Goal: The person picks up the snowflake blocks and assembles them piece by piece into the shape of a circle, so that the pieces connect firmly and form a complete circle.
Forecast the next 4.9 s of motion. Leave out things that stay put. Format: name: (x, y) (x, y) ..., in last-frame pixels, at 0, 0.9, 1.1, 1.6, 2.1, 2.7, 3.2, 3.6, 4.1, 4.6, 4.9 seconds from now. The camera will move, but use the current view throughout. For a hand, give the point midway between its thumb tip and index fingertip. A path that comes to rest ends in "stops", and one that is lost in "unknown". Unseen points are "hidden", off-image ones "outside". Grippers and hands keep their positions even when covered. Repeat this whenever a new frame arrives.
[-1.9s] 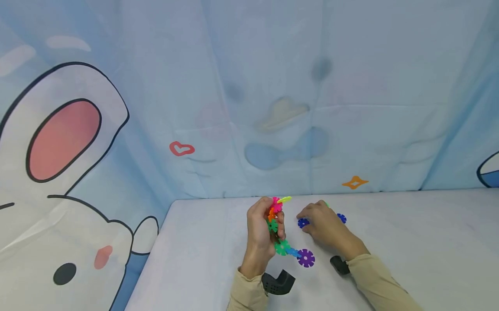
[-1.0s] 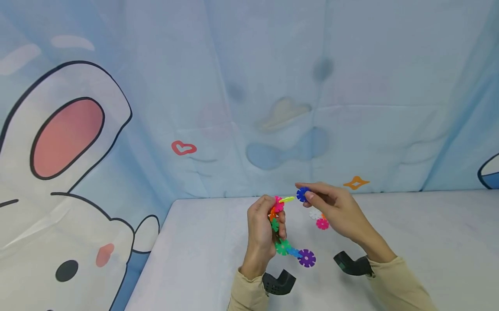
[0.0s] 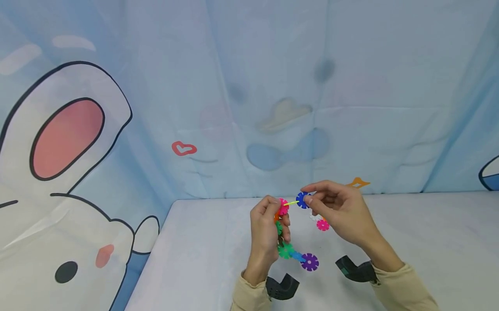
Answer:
multicolored snowflake block chain: (279, 228) (284, 229) (282, 230) (282, 236) (275, 234) (275, 238) (276, 236) (279, 237) (280, 237) (284, 241) (283, 240)
dark blue snowflake block: (303, 200) (301, 203) (300, 201) (295, 198) (285, 195) (284, 197) (286, 197) (288, 197) (288, 197) stops
pink snowflake block: (323, 225) (323, 225) (323, 225) (323, 225) (323, 225) (324, 223) (321, 205) (310, 194) (306, 197) stops
right hand: (317, 195) (315, 199) (314, 197) (317, 192) (329, 219) (332, 224) (329, 209) (325, 195) (320, 200) stops

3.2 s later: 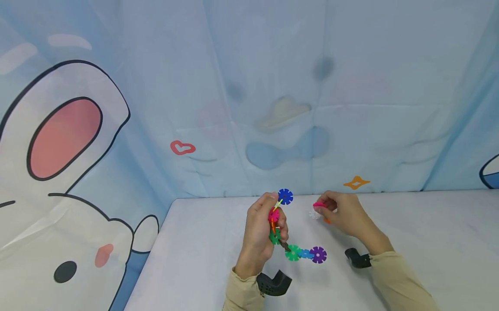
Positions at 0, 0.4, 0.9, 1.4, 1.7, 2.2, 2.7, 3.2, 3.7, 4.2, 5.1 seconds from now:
multicolored snowflake block chain: (275, 236) (278, 236) (279, 237) (283, 240) (282, 240) (282, 241) (282, 242) (284, 242) stops
pink snowflake block: (320, 205) (309, 193) (304, 197) (305, 200) (305, 200) (305, 202) (303, 202) stops
right hand: (329, 208) (324, 194) (319, 200) (321, 201) (321, 202) (320, 202) (317, 204) stops

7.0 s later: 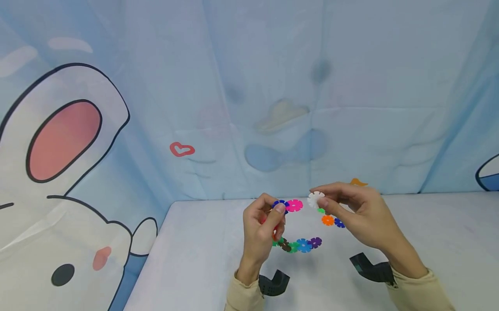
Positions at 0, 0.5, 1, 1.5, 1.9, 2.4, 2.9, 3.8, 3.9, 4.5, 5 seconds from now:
multicolored snowflake block chain: (278, 243) (282, 244) (283, 245) (285, 251) (284, 249) (287, 249) (292, 253) (291, 250) (290, 250) (292, 251) (295, 254)
dark blue snowflake block: (281, 206) (284, 207) (283, 208) (278, 210) (280, 216) (277, 216) (276, 214) (278, 219) (277, 219) (278, 219) (281, 221)
pink snowflake block: (294, 206) (298, 207) (297, 208) (295, 207) (286, 206) (282, 206) (292, 208) (285, 206) (283, 205) (285, 206) (289, 208)
white snowflake block: (316, 200) (313, 203) (310, 203) (306, 204) (295, 199) (290, 197) (299, 202) (291, 199) (290, 198) (291, 199) (295, 200)
light green snowflake block: (322, 210) (322, 210) (322, 210) (322, 210) (322, 210) (322, 208) (321, 213) (316, 208) (314, 201) (309, 199) (310, 200)
left hand: (296, 209) (299, 210) (299, 211) (306, 204) (297, 200) (294, 200) (303, 203) (298, 201) (297, 200) (298, 201) (300, 203)
right hand: (328, 198) (327, 203) (327, 210) (321, 206) (330, 193) (336, 210) (331, 217) (330, 209) (328, 203) stops

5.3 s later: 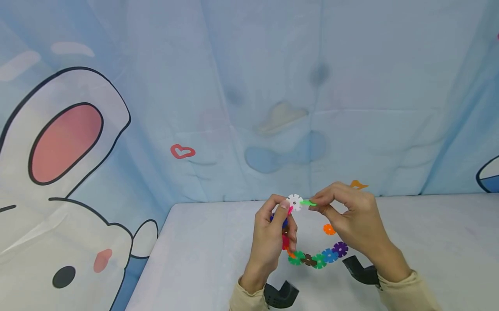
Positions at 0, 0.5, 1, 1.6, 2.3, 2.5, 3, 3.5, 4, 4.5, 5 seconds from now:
multicolored snowflake block chain: (296, 257) (294, 258) (285, 255) (286, 252) (285, 252) (285, 252) (283, 249) (284, 248) (285, 249) (287, 250) (287, 258)
dark blue snowflake block: (282, 223) (281, 224) (275, 222) (274, 223) (274, 222) (274, 223) (265, 220) (264, 221) (265, 222) (266, 222) (271, 229)
white snowflake block: (295, 202) (295, 205) (286, 204) (284, 203) (284, 203) (284, 204) (284, 202) (284, 202) (285, 205) stops
light green snowflake block: (308, 203) (306, 206) (297, 204) (295, 203) (294, 204) (295, 204) (295, 203) (296, 203) (297, 205) (298, 208) (295, 209)
orange snowflake block: (330, 229) (330, 229) (330, 229) (330, 229) (330, 229) (328, 218) (317, 200) (312, 204) (315, 205) (313, 209) (308, 209)
right hand: (327, 205) (329, 207) (321, 207) (340, 228) (343, 225) (341, 214) (329, 198) (326, 201) (327, 202) (325, 207) (321, 207)

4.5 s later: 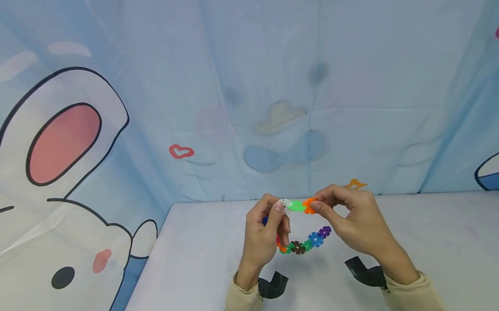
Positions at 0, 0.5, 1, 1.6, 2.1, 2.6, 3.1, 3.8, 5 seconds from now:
multicolored snowflake block chain: (286, 248) (286, 257) (290, 258) (295, 251) (295, 250) (297, 250) (302, 250) (306, 253) (306, 244)
dark blue snowflake block: (265, 221) (270, 228) (275, 234) (274, 236) (274, 238) (275, 238) (278, 241) (280, 243) (272, 239)
white snowflake block: (285, 205) (283, 207) (279, 211) hidden hidden hidden hidden hidden (269, 220)
light green snowflake block: (296, 206) (294, 207) (290, 211) (285, 209) (281, 211) (282, 210) (283, 211) (286, 211) (271, 207)
orange snowflake block: (310, 206) (306, 207) (302, 208) (294, 205) (287, 203) (287, 204) (288, 203) (291, 204) (276, 198)
dark blue snowflake block: (338, 222) (338, 222) (338, 222) (338, 222) (340, 219) (335, 200) (317, 193) (304, 203) (287, 196)
left hand: (298, 208) (297, 208) (301, 207) (299, 201) (293, 202) (298, 203) (298, 204) (300, 205) (285, 199)
right hand: (323, 206) (319, 205) (315, 205) (344, 199) (351, 220) (348, 198) (333, 193) (320, 204) (335, 183)

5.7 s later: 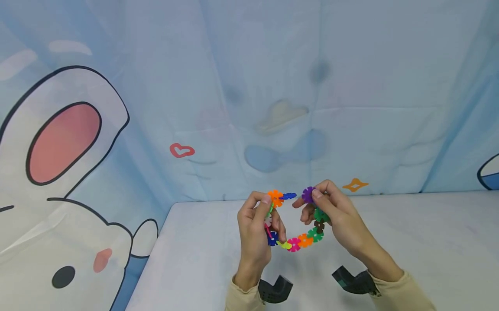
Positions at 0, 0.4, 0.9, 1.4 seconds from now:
dark blue snowflake block: (288, 196) (294, 203) (294, 206) (296, 198)
right hand: (324, 194) (323, 201) (322, 206) (325, 198)

